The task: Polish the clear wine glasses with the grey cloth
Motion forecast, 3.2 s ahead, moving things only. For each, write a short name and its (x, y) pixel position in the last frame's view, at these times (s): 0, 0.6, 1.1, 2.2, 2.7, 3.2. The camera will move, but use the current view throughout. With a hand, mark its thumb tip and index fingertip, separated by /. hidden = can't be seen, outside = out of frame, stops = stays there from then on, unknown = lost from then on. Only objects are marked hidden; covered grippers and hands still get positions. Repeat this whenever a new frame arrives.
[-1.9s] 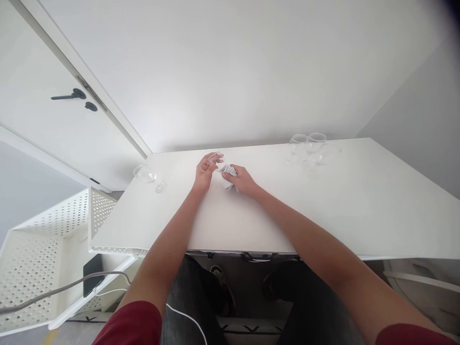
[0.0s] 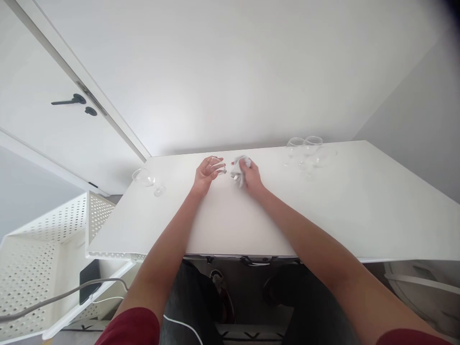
left hand: (218, 172)/(217, 159) (220, 173)/(212, 158) (225, 180)/(218, 162) (216, 168)/(210, 155) (221, 171)/(217, 156) (219, 166)/(222, 167)
right hand: (241, 159)/(239, 162) (240, 160)/(237, 162) (235, 168)/(236, 160) (234, 169)/(238, 173) (226, 190)/(219, 184) unknown

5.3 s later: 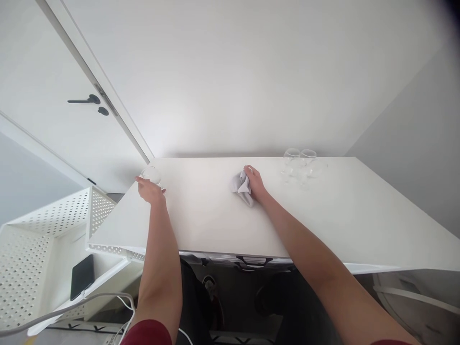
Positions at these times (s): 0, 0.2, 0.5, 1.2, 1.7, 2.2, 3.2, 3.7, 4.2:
grey cloth: (243, 188) (241, 181) (238, 171) (238, 177) (245, 171) (242, 177) (238, 176) stops
clear wine glass: (152, 178) (152, 177) (174, 168) (230, 171) (242, 165) (236, 175) stops
left hand: (135, 179)/(150, 180) (137, 177)/(155, 177) (168, 160)/(173, 161) (234, 167)/(239, 167) (227, 162)/(226, 163) (233, 165)/(236, 172) (229, 167)/(228, 175) unknown

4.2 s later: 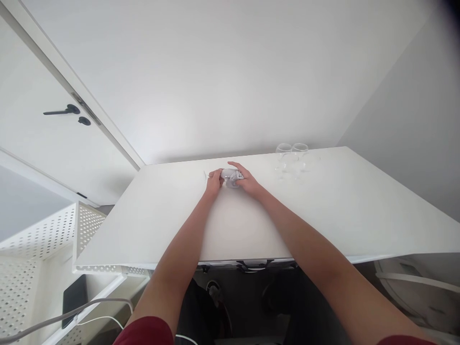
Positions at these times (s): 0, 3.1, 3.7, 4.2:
right hand: (238, 184)/(228, 165) (234, 169)/(231, 170) (237, 166)/(228, 163) (229, 179)/(229, 167)

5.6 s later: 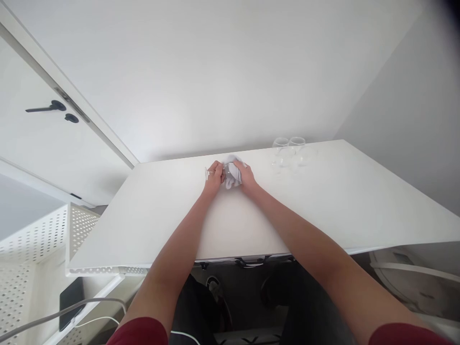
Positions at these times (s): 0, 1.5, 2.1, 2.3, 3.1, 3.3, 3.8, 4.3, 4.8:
clear wine glass: (226, 172) (241, 155) (221, 162) (220, 163) (217, 164) (217, 164) (209, 161) (220, 163) (218, 162)
left hand: (223, 162)/(221, 173) (223, 173)/(220, 168) (215, 159)/(224, 161) (212, 159)/(223, 159) (216, 160)/(222, 161) (217, 160)/(222, 161) (209, 157)/(209, 153) (229, 169)/(223, 155) (224, 163)/(217, 152)
right hand: (233, 159)/(231, 165) (235, 158)/(233, 163) (228, 164)/(222, 175) (227, 165)/(225, 174) (221, 173)/(222, 177) (220, 172)/(222, 176) (238, 161)/(236, 163) (233, 167)/(236, 167) (232, 170)/(236, 168)

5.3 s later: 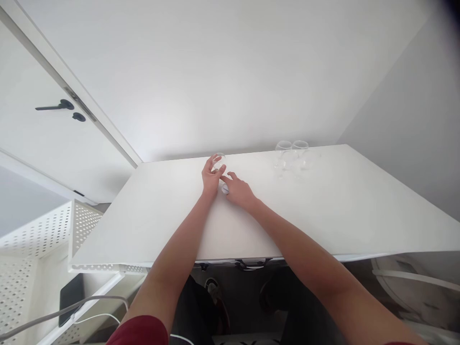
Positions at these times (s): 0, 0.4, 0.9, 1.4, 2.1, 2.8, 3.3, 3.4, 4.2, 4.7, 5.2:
grey cloth: (225, 190) (230, 188) (253, 182) (255, 180) (237, 195) (237, 195) (242, 201) (241, 201) (239, 197) stops
clear wine glass: (285, 158) (285, 158) (285, 158) (285, 158) (285, 158) (285, 158) (285, 158) (285, 158) (296, 160) (297, 160) (286, 161)
clear wine glass: (218, 164) (233, 163) (271, 157) (276, 157) (275, 157) (275, 157) (277, 157) (277, 157) (280, 156) (281, 156) (272, 156)
left hand: (226, 164)/(219, 155) (228, 165)/(220, 155) (220, 162)/(226, 165) (220, 162)/(226, 166) (239, 174)/(226, 185) (236, 171)/(227, 183) (292, 148)/(301, 146) (298, 148)/(309, 147) (288, 158)/(304, 156) (290, 159)/(303, 157) (280, 156)/(288, 154)
right hand: (230, 193)/(220, 178) (234, 191)/(232, 180) (254, 186)/(259, 179) (258, 184)/(263, 178) (226, 198)/(231, 195) (226, 197)/(232, 196) (225, 196)/(229, 193) stops

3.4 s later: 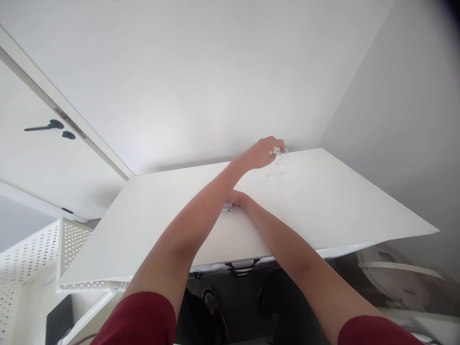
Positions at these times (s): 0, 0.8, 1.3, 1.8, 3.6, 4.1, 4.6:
grey cloth: (228, 206) (225, 203) (225, 204) (223, 202) (225, 207) (225, 206) (222, 195)
clear wine glass: (270, 166) (272, 166) (273, 165) (264, 167) hidden (148, 200) (148, 200)
clear wine glass: (257, 163) (261, 162) (261, 162) (253, 163) hidden (136, 197) (136, 197)
pair of clear wine glasses: (277, 158) (276, 159) (276, 157) (267, 157) hidden (145, 186) (145, 186)
left hand: (272, 155)/(281, 154) (266, 164)/(280, 161) (268, 165)/(280, 162) (259, 162)/(267, 160) unknown
right hand: (213, 202)/(217, 199) (213, 205)/(215, 200) (212, 206)/(216, 200) (211, 204)/(215, 201) (216, 211)/(222, 210) (216, 211)/(222, 210) (218, 179)/(210, 184)

